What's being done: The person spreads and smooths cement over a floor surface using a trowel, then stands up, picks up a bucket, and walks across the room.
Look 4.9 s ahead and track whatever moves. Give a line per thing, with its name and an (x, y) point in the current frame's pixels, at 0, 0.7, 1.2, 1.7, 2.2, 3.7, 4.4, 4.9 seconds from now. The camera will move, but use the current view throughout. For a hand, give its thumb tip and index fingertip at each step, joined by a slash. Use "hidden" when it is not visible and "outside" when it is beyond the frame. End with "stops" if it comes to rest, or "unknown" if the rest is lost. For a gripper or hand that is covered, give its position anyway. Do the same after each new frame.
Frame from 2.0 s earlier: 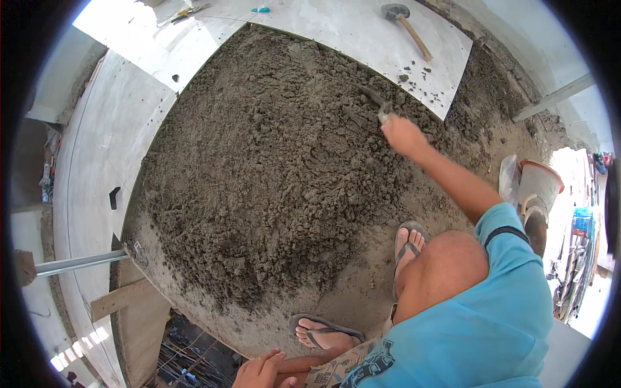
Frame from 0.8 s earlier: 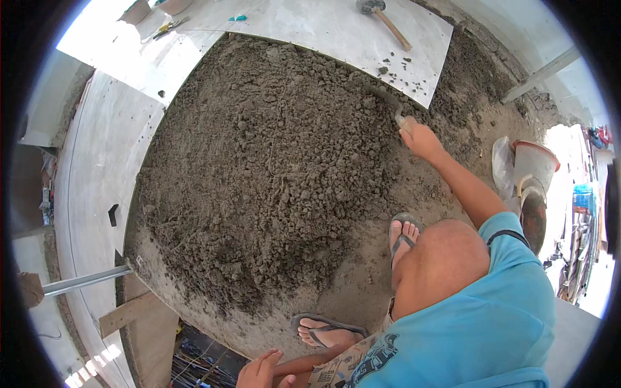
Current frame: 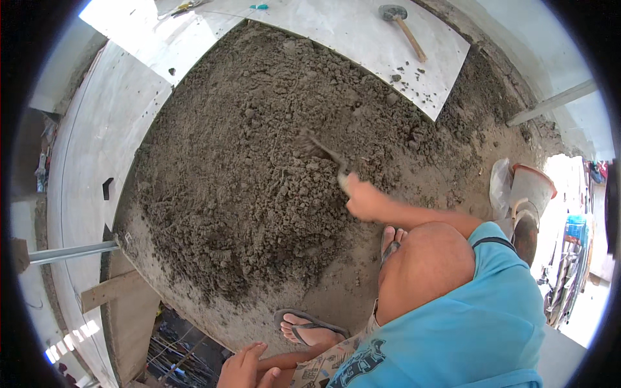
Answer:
trowel with wooden handle: (333, 158) (288, 189) (378, 95) (330, 88) (309, 48) (379, 111) (341, 180) (309, 94)
left hand: (275, 369)/(263, 347) (277, 366)/(265, 343) (278, 363)/(264, 340) (271, 359)/(260, 339) (277, 367)/(262, 349) (262, 371)/(253, 350) (264, 377)/(254, 356) (282, 377)/(271, 354)
right hand: (354, 196)/(355, 175) (336, 205)/(316, 192) (391, 131)/(392, 116) (343, 111)/(341, 97) (324, 71)/(325, 61) (385, 141)/(386, 124) (362, 219)/(361, 201) (321, 127)/(322, 113)

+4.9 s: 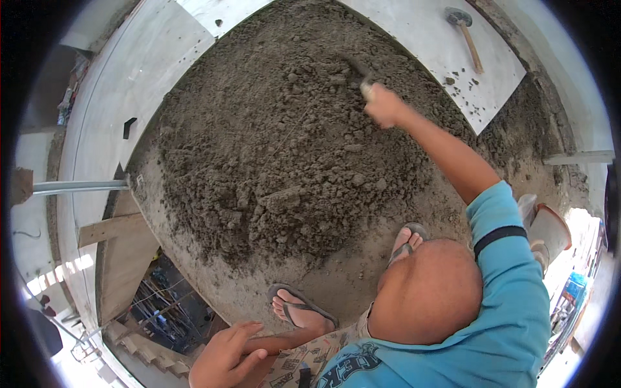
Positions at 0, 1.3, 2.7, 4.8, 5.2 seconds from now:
trowel with wooden handle: (362, 75) (321, 209) (280, 196) (235, 212) (296, 180)
left hand: (265, 356)/(261, 329) (192, 223)/(186, 206) (186, 248)/(184, 231) (179, 240)/(180, 223) (177, 244)/(177, 227)
right hand: (367, 110)/(370, 96) (316, 256)/(327, 244) (292, 231)/(301, 215) (257, 253)/(259, 236) (306, 225)/(316, 208)

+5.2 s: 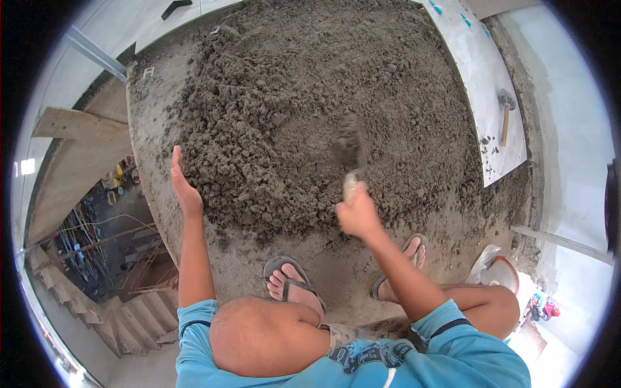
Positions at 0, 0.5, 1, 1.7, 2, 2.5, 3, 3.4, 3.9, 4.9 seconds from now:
trowel with wooden handle: (351, 155) (361, 123) (255, 119) (307, 169) (286, 144) (238, 86) (232, 20) (200, 60) (258, 39) (261, 188)
right hand: (344, 203)/(357, 189) (357, 158)/(364, 144) (272, 166)/(279, 146) (338, 184)/(341, 165) (318, 151)/(325, 131) (261, 89)/(278, 76) (240, 21)/(251, 38) (212, 60)/(225, 75) (276, 40)/(285, 59) (277, 203)/(291, 214)

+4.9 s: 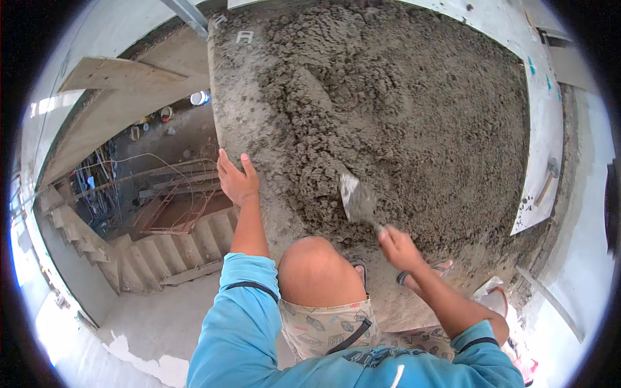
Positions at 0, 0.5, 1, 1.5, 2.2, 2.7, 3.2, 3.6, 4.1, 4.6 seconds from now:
trowel with wooden handle: (361, 206) (317, 98) (373, 198) (316, 76) (350, 135) (361, 221) (352, 172) (347, 213) (389, 97) (394, 233)
left hand: (242, 154)/(218, 149) (242, 155)/(220, 149) (242, 155)/(220, 151) (241, 156)/(219, 152) (242, 154)/(219, 149) (240, 153)/(217, 148) (261, 216)/(258, 188) (277, 225)/(271, 202) (254, 209)/(239, 196) unknown
right hand: (378, 228)/(381, 235) (337, 112)/(358, 108) (398, 210)/(402, 190) (344, 89)/(360, 78) (371, 137)/(386, 158) (377, 238)/(379, 258) (368, 183)/(369, 204) (371, 223)/(373, 221) (412, 100)/(414, 120) (415, 234)/(423, 234)

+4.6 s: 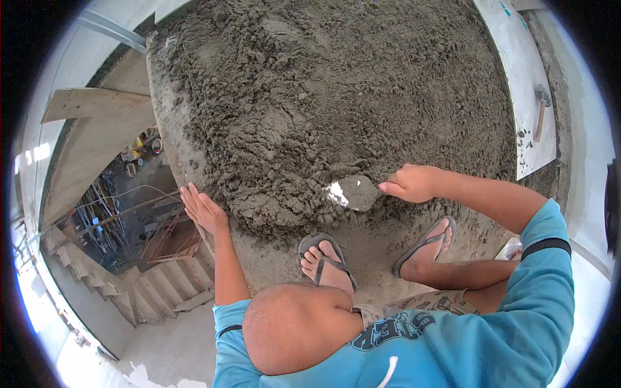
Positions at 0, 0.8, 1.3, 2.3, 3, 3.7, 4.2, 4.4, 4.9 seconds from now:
trowel with wooden handle: (358, 193) (273, 70) outside outside (263, 71) (323, 106) (299, 207) (438, 172) (320, 200)
right hand: (383, 187)/(398, 189) (289, 69)/(297, 95) outside/(305, 2) (268, 6)/(285, 11) (288, 76)/(304, 79) (351, 128)/(358, 132) (324, 223)/(334, 223) (436, 196)/(438, 205) (332, 224)/(344, 222)

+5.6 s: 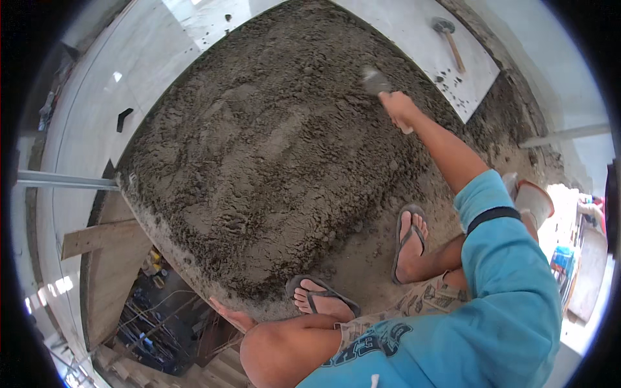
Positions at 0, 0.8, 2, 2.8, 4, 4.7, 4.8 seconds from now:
trowel with wooden handle: (378, 84) (325, 109) (237, 181) (229, 226) (580, 173) hidden hidden
white bucket with reddish rim: (534, 202) (534, 202) (534, 202) (534, 202) (534, 202) (534, 199) (553, 182)
cement-stained bucket with dark interior: hidden hidden hidden hidden (555, 263) (526, 256) (550, 265)
right hand: (371, 105)/(378, 113) (336, 134)/(347, 138) (288, 174)/(297, 180) (282, 216)/(290, 208) (513, 368)/(507, 364) (508, 282)/(503, 287) (535, 284)/(531, 289)

